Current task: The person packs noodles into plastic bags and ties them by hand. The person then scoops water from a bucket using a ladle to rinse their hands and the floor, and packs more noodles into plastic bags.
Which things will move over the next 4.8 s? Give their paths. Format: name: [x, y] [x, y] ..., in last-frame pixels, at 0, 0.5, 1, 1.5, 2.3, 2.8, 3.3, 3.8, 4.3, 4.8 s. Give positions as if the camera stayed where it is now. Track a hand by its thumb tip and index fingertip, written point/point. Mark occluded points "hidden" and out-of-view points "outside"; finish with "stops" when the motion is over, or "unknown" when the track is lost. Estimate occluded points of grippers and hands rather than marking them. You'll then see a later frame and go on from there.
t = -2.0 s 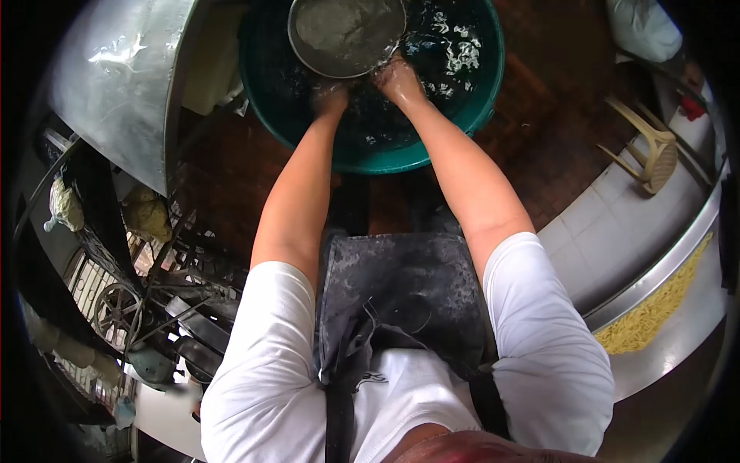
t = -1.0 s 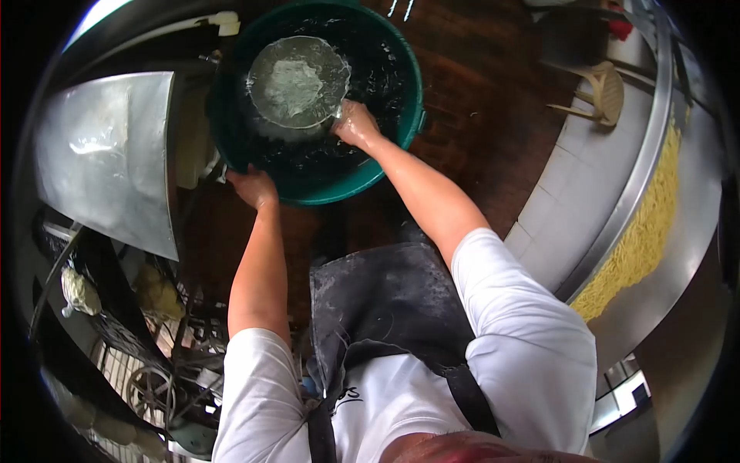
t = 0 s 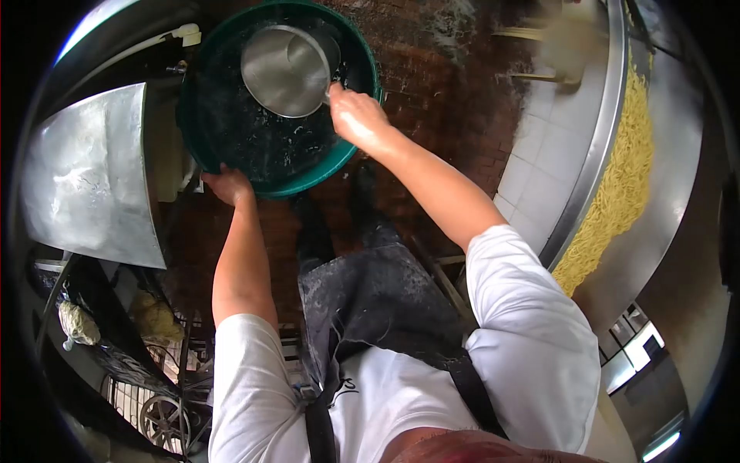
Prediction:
metal ladle (saucepan-style dipper): [289, 72] [252, 92] [281, 59] [474, 122] [272, 88] [280, 71] [478, 144] [502, 183] [324, 77] [274, 91]
left hand: [224, 165]/[210, 171] [223, 165]/[209, 169] [227, 164]/[215, 171] [231, 167]/[216, 170] [228, 166]/[214, 170] [231, 161]/[215, 170] [218, 161]/[204, 159] [214, 162]/[204, 170] [228, 166]/[217, 172] [213, 176]/[215, 164]
right hand: [339, 108]/[341, 96] [300, 102]/[298, 96] [294, 118]/[300, 111] [448, 131]/[453, 126] [309, 101]/[312, 96] [293, 123]/[297, 114] [450, 177]/[451, 174] [496, 187]/[491, 179] [334, 119]/[339, 105] [306, 114]/[305, 107]

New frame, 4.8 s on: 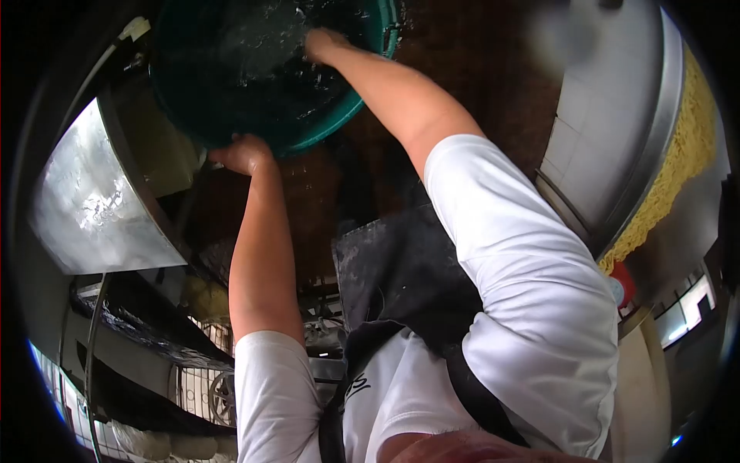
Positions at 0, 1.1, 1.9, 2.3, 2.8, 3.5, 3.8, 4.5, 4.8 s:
metal ladle (saucepan-style dipper): [264, 41] [505, 148] [566, 147] [285, 37] [262, 57] [175, 256] [150, 342] [238, 85] [238, 112]
left hand: [216, 152]/[216, 140] [219, 122]/[206, 128] [226, 144]/[214, 145] [235, 135]/[234, 137] [222, 156]/[206, 166] [231, 194]/[234, 182] [234, 273]/[227, 263] [262, 182]/[251, 199] [259, 179]/[253, 198]
right hand: [309, 53]/[308, 47] [480, 172]/[481, 172] [567, 190]/[547, 181] [325, 80]/[335, 66] [303, 71]/[299, 61] [247, 266]/[220, 252] [220, 328]/[203, 332] [276, 80]/[260, 64] [278, 95]/[278, 91]

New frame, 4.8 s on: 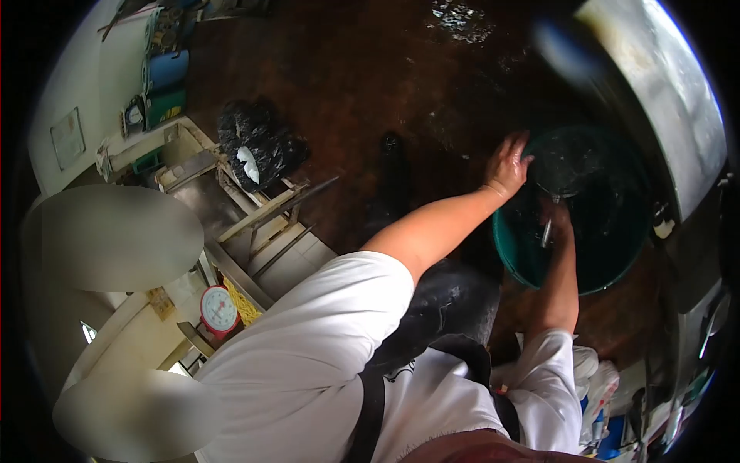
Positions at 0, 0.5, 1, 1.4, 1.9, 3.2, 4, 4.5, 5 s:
metal ladle (saucepan-style dipper): [567, 164] [494, 133] [167, 39] [565, 178] [595, 202] [149, 59] [572, 216] [546, 182] [555, 196]
left hand: [530, 158]/[526, 133] [388, 126]/[373, 109] [309, 114]/[303, 111] [376, 133]/[357, 118] [462, 181]/[446, 156] [279, 136]/[275, 132] [397, 152]/[379, 129] [441, 202]/[426, 180] [389, 171]/[377, 148]
right hand: [543, 197]/[545, 197] [466, 212]/[489, 193] [198, 54]/[208, 47] [524, 234]/[550, 231] [572, 222]/[581, 223] [172, 69]/[175, 55] [545, 251]/[564, 248] [532, 199]/[535, 193] [515, 270]/[528, 254]

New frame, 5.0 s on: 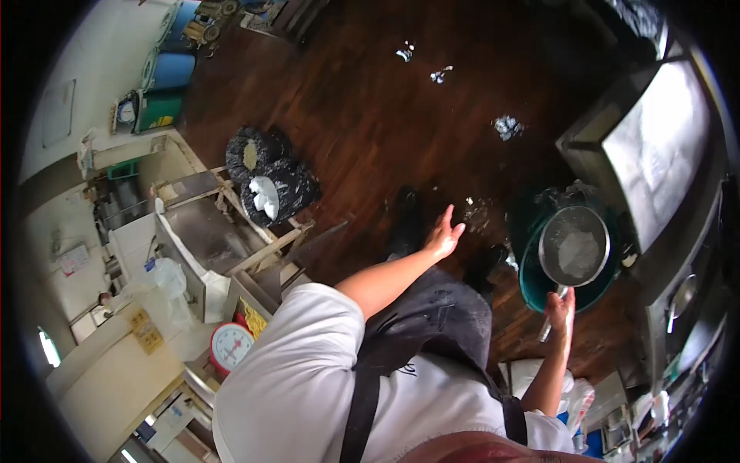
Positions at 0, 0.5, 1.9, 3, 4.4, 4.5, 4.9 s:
metal ladle (saucepan-style dipper): [575, 247] [254, 20] [549, 230] [327, 139] [327, 38] [349, 50] [485, 33]
left hand: [462, 227]/[448, 206] [350, 172]/[336, 164] [477, 264]/[460, 248] [322, 224]/[313, 222] [311, 169]/[311, 174] [305, 169]/[297, 172] [284, 211]/[274, 207]
right hand: [552, 292]/[558, 282] [276, 60]/[280, 51] [546, 261]/[551, 253] [348, 172]/[354, 156] [350, 37]/[351, 39] [374, 50]/[376, 51] [490, 106]/[497, 99]

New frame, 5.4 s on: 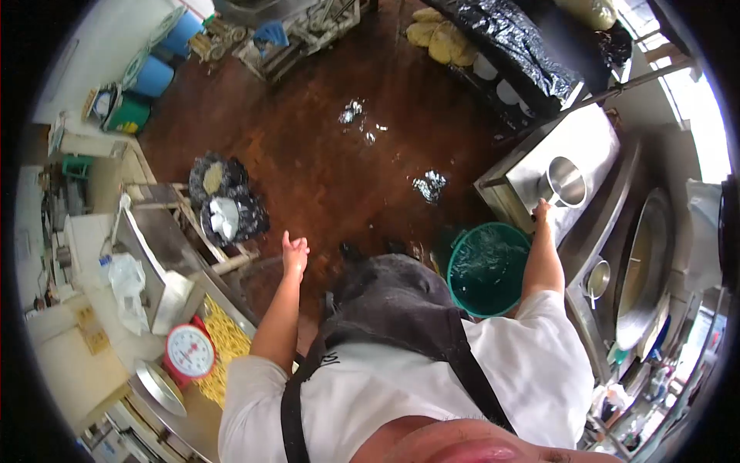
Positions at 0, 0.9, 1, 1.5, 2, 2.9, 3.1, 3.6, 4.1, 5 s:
left hand: [305, 240]/[287, 232] [337, 394]/[320, 396] [356, 416]/[344, 418] [396, 447]/[392, 445] [339, 459]/[337, 458] [264, 393]/[269, 395] [256, 389]/[263, 391] [256, 382]/[261, 383] [241, 376]/[246, 374] [234, 370]/[238, 369]
right hand: [533, 203]/[538, 204] [327, 300]/[300, 290] [325, 328]/[301, 320] [345, 421]/[325, 423] [214, 410]/[209, 406] [124, 284]/[121, 285] [126, 287]/[122, 285] [126, 292]/[124, 288] [110, 300]/[110, 293] [115, 275]/[116, 272]

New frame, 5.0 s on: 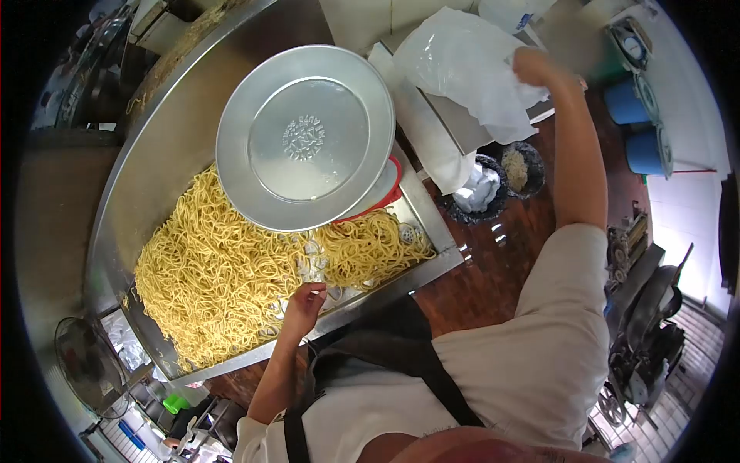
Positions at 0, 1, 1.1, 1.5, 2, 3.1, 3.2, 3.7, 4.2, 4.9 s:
white plastic bag: [468, 69] [190, 355] [192, 387] [209, 423] [200, 417] [175, 396] [175, 398] [159, 403] [164, 373] [145, 370]
handful of yellow noodles: hidden hidden hidden hidden hidden hidden hidden hidden [152, 295] [115, 337]
left hand: [324, 294]/[323, 288] [206, 361]/[202, 349] [201, 381]/[195, 371] [206, 419]/[201, 407] [190, 424]/[191, 420] [177, 401]/[177, 399] [171, 396]/[171, 395] [158, 402]/[150, 397] [158, 391]/[161, 386] [130, 375]/[129, 371]
right hand: [530, 77]/[530, 76] [250, 368]/[249, 358] [237, 403]/[230, 398] [200, 418]/[198, 411] [190, 401]/[173, 396] [175, 404]/[181, 402] [176, 404]/[181, 402] [161, 394]/[148, 385] [156, 298]/[142, 286] [103, 337]/[101, 323]

